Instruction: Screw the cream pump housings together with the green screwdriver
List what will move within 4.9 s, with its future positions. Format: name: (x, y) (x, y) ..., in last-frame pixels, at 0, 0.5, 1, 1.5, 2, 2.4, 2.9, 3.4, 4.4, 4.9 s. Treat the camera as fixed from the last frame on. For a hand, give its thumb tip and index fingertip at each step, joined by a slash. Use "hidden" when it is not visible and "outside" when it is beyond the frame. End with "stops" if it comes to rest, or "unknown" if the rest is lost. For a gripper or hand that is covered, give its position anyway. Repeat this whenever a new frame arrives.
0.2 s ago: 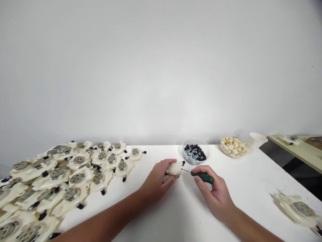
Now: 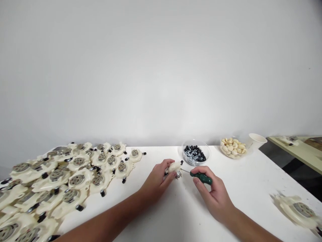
green screwdriver: (199, 176) (194, 179) (190, 180) (192, 176) (192, 176) (192, 175) (193, 177) (192, 183) outside (233, 194)
cream pump housing: (174, 169) (172, 168) (173, 168) (175, 169) (173, 171) (173, 172) (148, 169) (75, 238) (63, 226) (63, 226)
cream pump housing: hidden hidden hidden hidden hidden hidden hidden hidden outside (194, 217)
left hand: (176, 171)/(176, 163) (170, 164)/(171, 165) (168, 166)/(171, 162) (173, 174)/(176, 165) (173, 180)/(175, 164) (177, 177)/(177, 169) (153, 176)/(150, 167) outside/(81, 232) (141, 237)/(145, 223) (205, 234)/(207, 205)
right hand: (196, 177)/(192, 174) (190, 183)/(186, 177) (188, 183)/(182, 177) (188, 177)/(185, 176) (188, 177)/(183, 172) (189, 176)/(184, 172) (190, 180)/(185, 176) (188, 188)/(183, 183) outside (219, 188)/(224, 196)

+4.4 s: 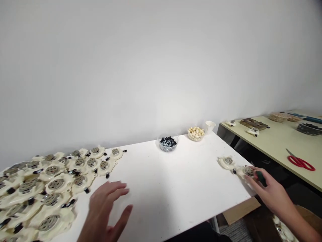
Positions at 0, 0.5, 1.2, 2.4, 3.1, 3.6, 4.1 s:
green screwdriver: (260, 177) (188, 161) (167, 140) (169, 137) (166, 140) (163, 141) (164, 142)
cream pump housing: (247, 173) (165, 183) (153, 172) stops
left hand: (125, 206)/(127, 193) (172, 191)/(172, 173) (157, 171)/(158, 170) stops
right hand: (243, 178)/(247, 175) (179, 160)/(183, 165) (167, 144)/(168, 141) (168, 142)/(168, 140) (164, 144)/(164, 141) (162, 144)/(162, 141) (163, 147)/(163, 144)

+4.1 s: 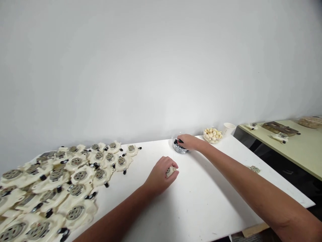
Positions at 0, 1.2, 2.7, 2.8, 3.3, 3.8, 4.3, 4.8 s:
green screwdriver: (179, 141) (183, 158) (179, 163) (180, 164) (186, 154) (185, 163) (185, 164) (185, 155)
cream pump housing: (170, 171) (168, 167) hidden hidden (167, 166) (162, 153) stops
small black sleeve with screw: hidden (177, 166) hidden hidden hidden (179, 173) (171, 160) (176, 162)
left hand: (176, 171)/(178, 171) (175, 166)/(173, 167) (172, 163)/(171, 170) (173, 163)/(172, 170) (175, 168)/(173, 171) (180, 169)/(177, 174) (172, 159)/(174, 158) (175, 163)/(177, 164)
right hand: (178, 145)/(178, 142) (175, 158)/(177, 162) (173, 165)/(174, 168) (173, 165)/(173, 166) (181, 154)/(181, 159) (180, 167)/(181, 166) (184, 169)/(182, 169) (180, 161)/(183, 159)

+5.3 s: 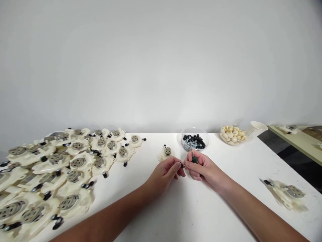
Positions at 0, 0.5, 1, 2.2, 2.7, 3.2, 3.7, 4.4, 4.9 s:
green screwdriver: (194, 159) (196, 160) (201, 156) (198, 161) (195, 162) (196, 161) (197, 163) stops
left hand: (181, 163)/(183, 170) (182, 165)/(182, 172) (180, 161)/(184, 160) (182, 165)/(183, 160) (183, 165)/(184, 162) (183, 164)/(185, 161) (183, 165)/(184, 161) (181, 162)/(183, 161) (182, 164)/(184, 164)
right hand: (187, 161)/(192, 163) (186, 163)/(197, 164) (189, 158)/(200, 160) (185, 160)/(184, 160) (184, 160)/(184, 165) (184, 159)/(185, 164) (185, 160)/(184, 163) (185, 164)/(182, 161) (186, 164)/(181, 162)

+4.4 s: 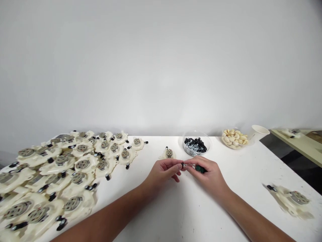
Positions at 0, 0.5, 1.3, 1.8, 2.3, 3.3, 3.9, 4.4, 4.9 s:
right hand: (187, 167)/(183, 164) (188, 168)/(183, 165) (187, 168)/(186, 170) (188, 169)/(188, 175) (189, 165)/(189, 175) (189, 168)/(185, 165) (188, 168)/(184, 167) (188, 168)/(185, 171) (189, 170)/(186, 164)

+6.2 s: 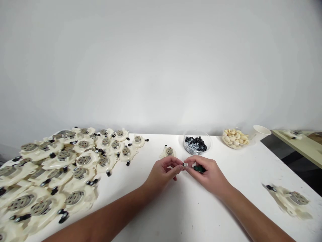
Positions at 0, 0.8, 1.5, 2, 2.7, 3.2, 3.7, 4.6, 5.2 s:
green screwdriver: (197, 168) (198, 167) (199, 168) (199, 167) (195, 157) (193, 158) (194, 158) (195, 158) hidden
small black sleeve with screw: (184, 165) (183, 164) (184, 165) (184, 163) (173, 152) (172, 153) (173, 152) (174, 152) hidden
left hand: (183, 167)/(183, 166) (184, 166)/(183, 166) (183, 166)/(184, 167) (182, 165)/(182, 163) (172, 152)/(174, 151) (171, 153)/(174, 152) (174, 152)/(174, 153) stops
right hand: (188, 167)/(185, 165) (186, 167)/(185, 166) (188, 167)/(185, 166) (188, 165)/(189, 166) (193, 158)/(189, 153) (192, 161)/(187, 156) (193, 160)/(188, 155) (191, 162)/(189, 157) unknown

